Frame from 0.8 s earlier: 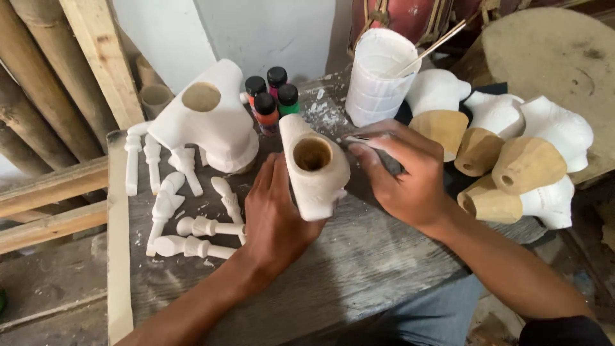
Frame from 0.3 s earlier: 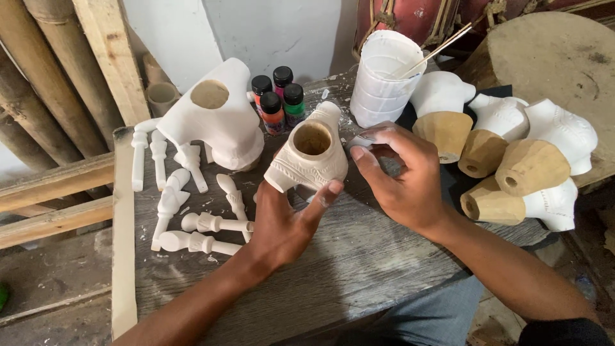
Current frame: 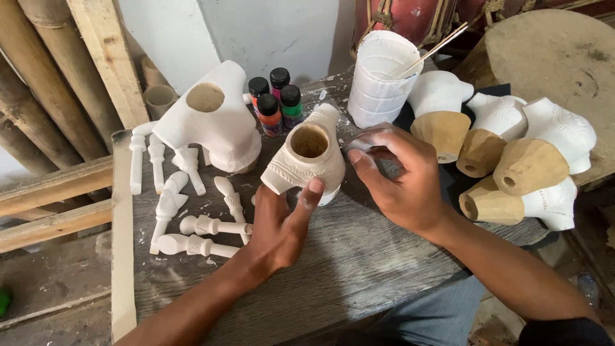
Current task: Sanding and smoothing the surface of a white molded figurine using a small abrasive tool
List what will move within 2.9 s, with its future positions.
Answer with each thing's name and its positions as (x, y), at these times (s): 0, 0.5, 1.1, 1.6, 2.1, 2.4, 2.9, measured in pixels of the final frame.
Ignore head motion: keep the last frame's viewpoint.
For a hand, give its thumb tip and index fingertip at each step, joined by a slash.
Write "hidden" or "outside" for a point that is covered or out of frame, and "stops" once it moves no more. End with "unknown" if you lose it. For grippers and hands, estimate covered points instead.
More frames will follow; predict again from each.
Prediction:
white carved figurine torso: (308, 156) (313, 164) (314, 165) (313, 167) (314, 166) (315, 186) (297, 171)
small gray sandpaper piece: (358, 146) (350, 172) (337, 206) (348, 192) (350, 177) stops
left hand: (324, 169)/(326, 160) (346, 195)/(311, 145) (320, 183)/(310, 172) (336, 194)/(311, 165) (343, 195)/(309, 155) (343, 202)/(301, 170) (324, 181)/(274, 159)
right hand: (357, 150)/(356, 146) (353, 176)/(353, 176) (342, 199)/(334, 204) (368, 180)/(355, 179) (360, 166)/(347, 173) (368, 180)/(353, 178) (363, 180)/(354, 175)

